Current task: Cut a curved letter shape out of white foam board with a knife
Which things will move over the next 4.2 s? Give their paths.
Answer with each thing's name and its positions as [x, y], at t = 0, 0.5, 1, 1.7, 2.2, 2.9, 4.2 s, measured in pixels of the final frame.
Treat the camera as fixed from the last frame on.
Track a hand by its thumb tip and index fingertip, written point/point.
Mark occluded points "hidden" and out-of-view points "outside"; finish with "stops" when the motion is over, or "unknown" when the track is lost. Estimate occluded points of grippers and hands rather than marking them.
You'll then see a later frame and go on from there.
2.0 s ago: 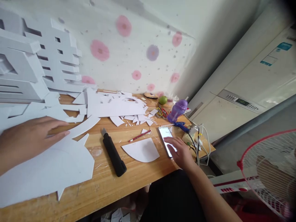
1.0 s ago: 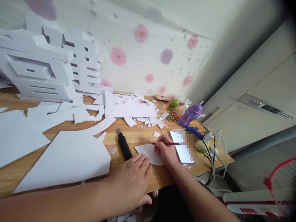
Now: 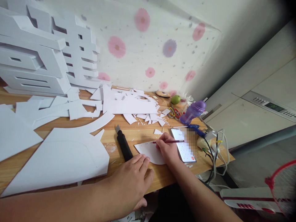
red pencil: [169, 142] [169, 141] [170, 141] [201, 159] [199, 159] [181, 167] hidden
fan-shaped white foam piece: [151, 152] [151, 152] [151, 152] [151, 152] [151, 152] [164, 138] [150, 149]
left hand: [150, 205]/[151, 171] [149, 204]/[151, 172] [148, 205]/[151, 172] [149, 199]/[150, 172] [148, 199]/[150, 174] [142, 155]/[149, 152] [143, 141]/[142, 141]
right hand: [158, 141]/[160, 144] [159, 141]/[161, 144] [159, 141]/[161, 143] [188, 148]/[184, 145] [188, 147]/[184, 145] [171, 149]/[170, 150] unknown

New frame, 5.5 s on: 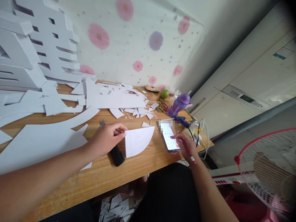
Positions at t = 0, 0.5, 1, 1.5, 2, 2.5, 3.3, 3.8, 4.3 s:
red pencil: [187, 149] [188, 148] [192, 146] [189, 147] [191, 149] [183, 149] [193, 152] [190, 149] [187, 145]
fan-shaped white foam piece: [138, 141] [137, 140] [139, 135] [136, 154] [138, 150] [142, 144] [143, 146] [143, 148] [142, 149]
left hand: [126, 133]/[127, 133] [126, 133]/[127, 133] [127, 134]/[125, 132] [122, 131]/[128, 129] [133, 179]/[134, 173] [125, 156]/[128, 161] [122, 153]/[128, 156] [134, 169]/[141, 173] [132, 184]/[133, 191]
right hand: [177, 140]/[174, 141] [178, 141]/[175, 142] [184, 139]/[183, 141] [181, 139]/[181, 141] [182, 139]/[181, 140] [175, 140]/[172, 138] [182, 140]/[181, 143] unknown

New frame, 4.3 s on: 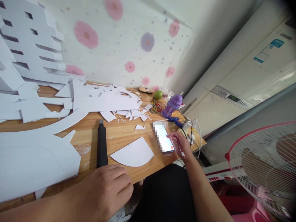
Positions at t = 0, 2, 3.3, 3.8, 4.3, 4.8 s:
red pencil: [180, 146] hidden [148, 136] stops
white foam board with curved arm: [32, 160] [32, 160] [31, 170] hidden outside [37, 211]
black utility knife: [102, 145] [102, 145] [102, 145] [102, 145] [102, 145] [111, 131]
pointed white foam scrap: [40, 192] [40, 192] hidden [43, 163] [110, 113] [118, 116]
left hand: [125, 193]/[126, 201] outside outside unknown
right hand: [172, 139]/[169, 139] [146, 135]/[138, 129] [62, 193]/[67, 173] [28, 197]/[42, 177] [96, 142]/[103, 129] [112, 142]/[111, 118]

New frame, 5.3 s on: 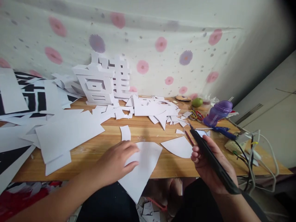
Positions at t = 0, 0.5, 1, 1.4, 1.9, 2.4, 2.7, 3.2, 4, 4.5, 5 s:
white foam board with curved arm: [139, 168] [136, 170] [148, 166] [150, 161] [151, 162] [151, 163] [151, 163] [151, 165] [152, 169] [149, 171] [148, 171]
black utility knife: [213, 159] [200, 153] [184, 149] [186, 143] [182, 145] [181, 142] [181, 142] [182, 143] [183, 149] [178, 155] [173, 157]
left hand: [134, 161]/[137, 155] [149, 149]/[145, 145] [143, 153]/[146, 154] [145, 154]/[151, 151] [145, 154]/[150, 155] [144, 153]/[151, 154] [144, 154]/[148, 154] [144, 155]/[149, 154] [147, 157]/[150, 153] stops
right hand: [205, 150]/[202, 137] [186, 146]/[183, 140] [162, 143]/[166, 139] [161, 143]/[163, 138] [158, 143]/[158, 138] [159, 143]/[157, 137] [159, 143]/[157, 138] [159, 144]/[157, 139] [160, 145]/[158, 141] [159, 146]/[157, 143] [158, 146]/[158, 143]

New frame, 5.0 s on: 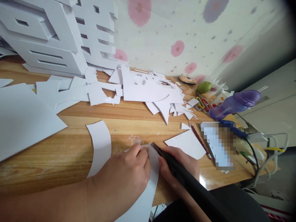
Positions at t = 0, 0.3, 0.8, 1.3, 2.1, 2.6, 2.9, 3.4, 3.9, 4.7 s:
white foam board with curved arm: [145, 195] [144, 197] [139, 202] [134, 206] [128, 205] [126, 203] [124, 207] outside hidden hidden
black utility knife: [192, 185] [191, 186] [193, 192] [195, 199] [199, 217] [196, 195] [213, 182] hidden hidden hidden
left hand: [142, 166]/[146, 159] [144, 166]/[147, 157] [142, 164]/[146, 157] [140, 165]/[143, 161] [144, 170]/[144, 159] [141, 182]/[146, 151] [140, 180]/[142, 147] [159, 213]/[145, 221] outside outside
right hand: [162, 157]/[162, 153] [163, 159]/[163, 155] [164, 164]/[164, 159] [166, 170]/[165, 164] [172, 183]/[170, 178] [175, 160]/[169, 151] [179, 157]/[175, 144] unknown

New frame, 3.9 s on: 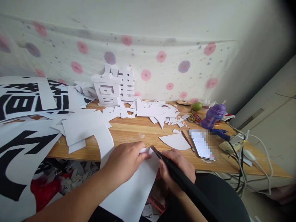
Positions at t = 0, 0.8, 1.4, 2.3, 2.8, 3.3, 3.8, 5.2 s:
white foam board with curved arm: [131, 186] [128, 184] [132, 180] [128, 168] [123, 171] [132, 171] [139, 173] [140, 178]
black utility knife: [185, 184] [167, 189] [173, 184] [173, 187] [163, 145] [159, 133] stops
left hand: [146, 153]/[140, 156] [143, 150]/[137, 155] [146, 147]/[142, 151] [139, 137]/[135, 142] [137, 139]/[132, 145] [147, 144]/[141, 149] [155, 147]/[145, 152] [154, 149]/[142, 153]
right hand: [161, 160]/[161, 155] [155, 167]/[151, 160] [160, 162]/[158, 156] [164, 166]/[162, 163] [166, 134]/[161, 133] [154, 142]/[157, 153] [163, 145]/[159, 156] [158, 143]/[159, 156]

